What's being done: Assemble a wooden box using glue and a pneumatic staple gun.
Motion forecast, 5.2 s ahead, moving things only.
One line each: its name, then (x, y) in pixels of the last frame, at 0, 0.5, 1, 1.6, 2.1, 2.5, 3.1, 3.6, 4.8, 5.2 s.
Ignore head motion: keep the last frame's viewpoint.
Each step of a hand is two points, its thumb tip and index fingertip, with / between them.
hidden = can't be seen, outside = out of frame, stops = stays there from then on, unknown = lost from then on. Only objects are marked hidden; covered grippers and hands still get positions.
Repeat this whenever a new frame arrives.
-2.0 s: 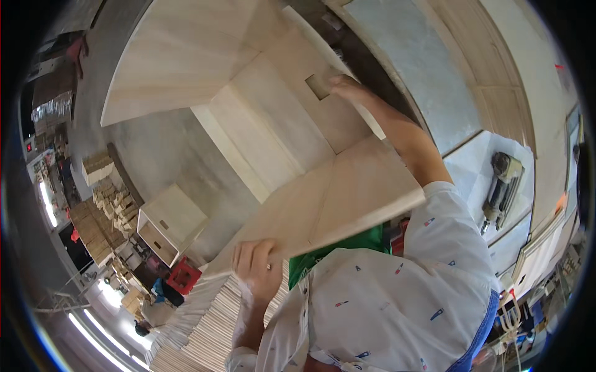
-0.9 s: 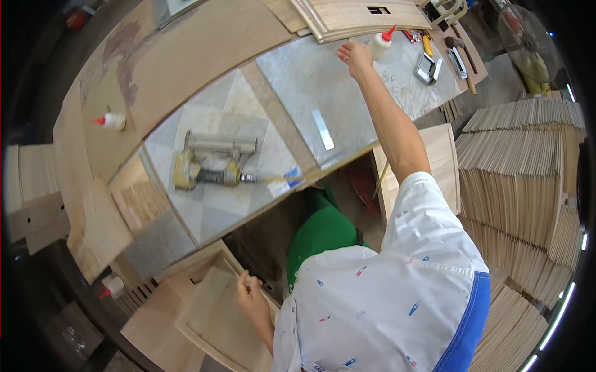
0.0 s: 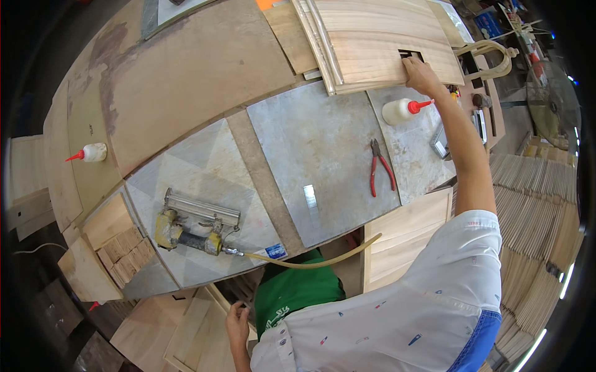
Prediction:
wooden panel with handle cutout: (386, 42) (352, 1) (165, 182) outside outside outside (184, 371) (189, 369) outside outside
left hand: (247, 311)/(242, 305) (254, 298)/(248, 291) (246, 333)/(240, 327) outside outside outside outside outside stops
right hand: (410, 82)/(405, 61) (449, 21)/(438, 5) unknown

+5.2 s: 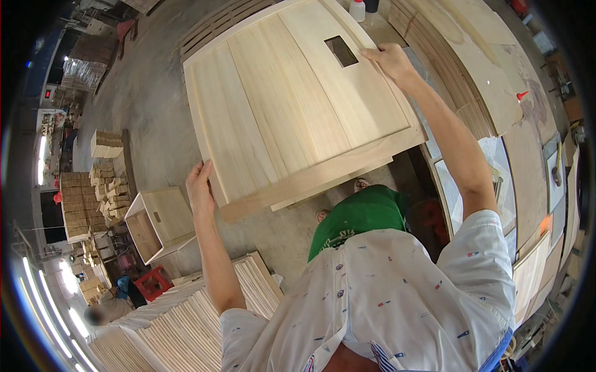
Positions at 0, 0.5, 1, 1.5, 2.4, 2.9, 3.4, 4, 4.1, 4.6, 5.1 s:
wooden panel with handle cutout: (296, 104) (297, 107) (298, 112) (310, 121) (351, 113) (373, 107) (371, 99) (367, 101) (367, 102) (372, 102) (380, 109)
left hand: (208, 160)/(210, 158) (209, 163)/(212, 161) (210, 163)/(202, 160) (400, 152)/(406, 125) (389, 143)/(397, 123) (385, 144)/(394, 123) (381, 144)/(388, 121) (381, 142)/(386, 120) (382, 141)/(387, 120) (378, 135)/(381, 113) (381, 136)/(386, 117)
right hand: (362, 52)/(369, 60) (364, 55)/(374, 63) (367, 51)/(373, 59) (434, 119)/(423, 119) (400, 121)/(388, 121) (409, 125)/(397, 126) (404, 123)/(391, 127) (405, 122)/(388, 125) (404, 122)/(389, 124) (406, 127)/(399, 121) (401, 142)/(399, 130)

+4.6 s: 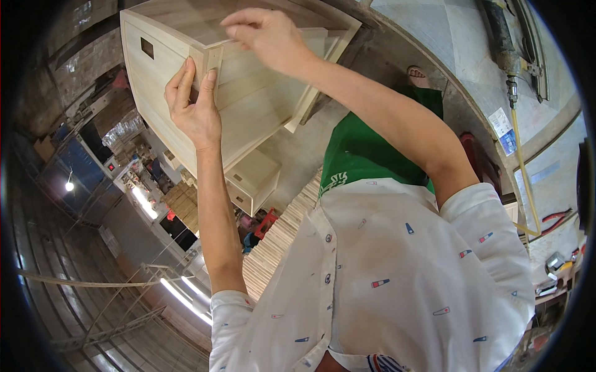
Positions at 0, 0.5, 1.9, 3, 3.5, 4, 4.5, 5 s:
wooden panel with handle cutout: (158, 88) (156, 94) (158, 109) (182, 128) (181, 123) (184, 127) (201, 120) (197, 138)
yellow pneumatic staple gun: (510, 42) (510, 42) (510, 42) (519, 13) (129, 190) (143, 193) (154, 148) (168, 131)
left hand: (213, 74)/(192, 61) (214, 74)/(195, 61) (219, 70)/(200, 56) (225, 58)/(206, 45) (225, 53)/(211, 40) (222, 53)/(211, 40) (227, 52)/(202, 41) (221, 173)/(200, 163)
right hand: (235, 30)/(228, 31) (226, 63)/(214, 55) (238, 28)/(242, 33) unknown

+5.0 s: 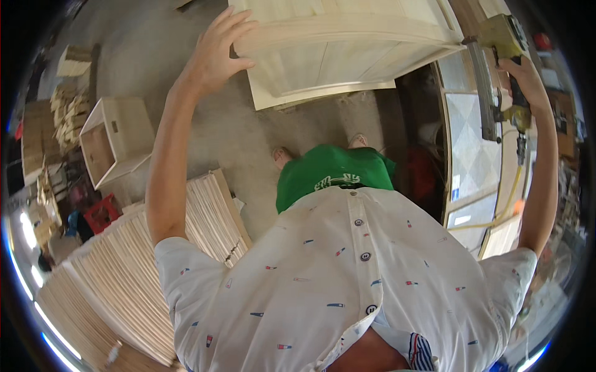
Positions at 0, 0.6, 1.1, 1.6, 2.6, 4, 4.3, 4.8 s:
wooden panel with handle cutout: (345, 14) (338, 25) (301, 24) (278, 23) (332, 8) stops
yellow pneumatic staple gun: (501, 74) (450, 73) (248, 67) (229, 72) (229, 59) (425, 92) (464, 120) (460, 128)
left hand: (250, 61)/(255, 23) (256, 57)/(266, 26) (262, 57)/(271, 25) (262, 60)/(265, 32) (271, 43)/(279, 49) (226, 83)/(225, 76) (260, 71)/(231, 53) (255, 78)/(231, 62)
right hand: (500, 62)/(501, 68) (469, 51)/(475, 63) (305, 32)/(320, 39) (267, 37)/(294, 39) (292, 43)/(314, 55) (422, 92)/(427, 96) (460, 120)/(461, 121) (455, 127)/(455, 127)

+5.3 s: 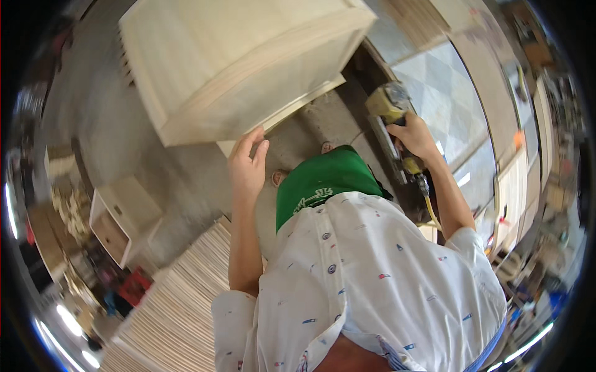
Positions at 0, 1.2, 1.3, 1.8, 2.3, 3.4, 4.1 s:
wooden panel with handle cutout: (223, 46) (223, 46) (204, 2) (217, 41) (230, 50) (211, 69) (211, 59)
yellow pneumatic staple gun: (395, 126) (391, 117) (393, 116) (430, 98) (366, 68) (244, 130) (328, 89)
left hand: (265, 142)/(259, 128) (337, 42)/(350, 20) (333, 45)/(344, 13) (265, 81)/(259, 50) (188, 139)/(172, 114) (194, 130)/(180, 112) (190, 133)/(177, 115)
right hand: (392, 127)/(399, 129) (373, 148)/(376, 142) (375, 146)/(379, 141) (419, 102)/(423, 105) (345, 66)/(366, 70) (201, 118)/(229, 104) (298, 58)/(309, 56)

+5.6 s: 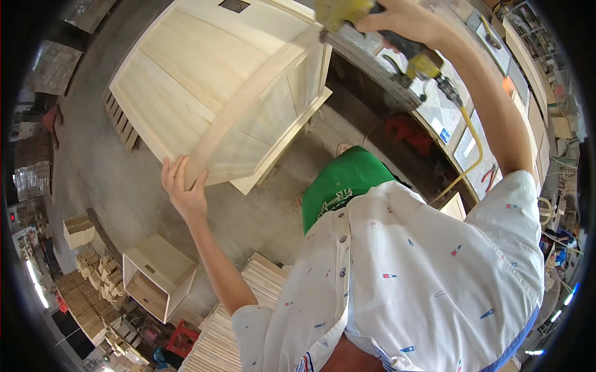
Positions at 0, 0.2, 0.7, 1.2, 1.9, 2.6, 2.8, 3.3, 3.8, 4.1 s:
open wooden box assembly: (270, 121) (270, 121) (270, 121) (270, 121) hidden hidden hidden hidden (290, 85) (283, 114)
wooden panel with handle cutout: (205, 79) (205, 79) (212, 75) (212, 75) (214, 92) (214, 81) (214, 79) (190, 100) (189, 104) (208, 79)
yellow pneumatic staple gun: (382, 46) (430, 53) (443, 61) (435, 79) (422, 70) stops
left hand: (204, 173)/(187, 158) (202, 181)/(185, 164) (193, 181)/(180, 171) (140, 116)/(128, 109) (138, 58)/(133, 60) (145, 49)/(141, 47) (142, 47)/(138, 48) (110, 139)/(109, 149) (196, 152)/(199, 153) (233, 93)/(239, 96)
right hand: (363, 22)/(370, 27) (418, 43)/(421, 45) (452, 74)/(451, 68) (429, 88)/(438, 77) (319, 93)/(319, 95) (291, 84)/(292, 88) (287, 87)/(290, 90) (241, 22)/(250, 34) (155, 27)/(155, 19) (284, 30)/(289, 38)

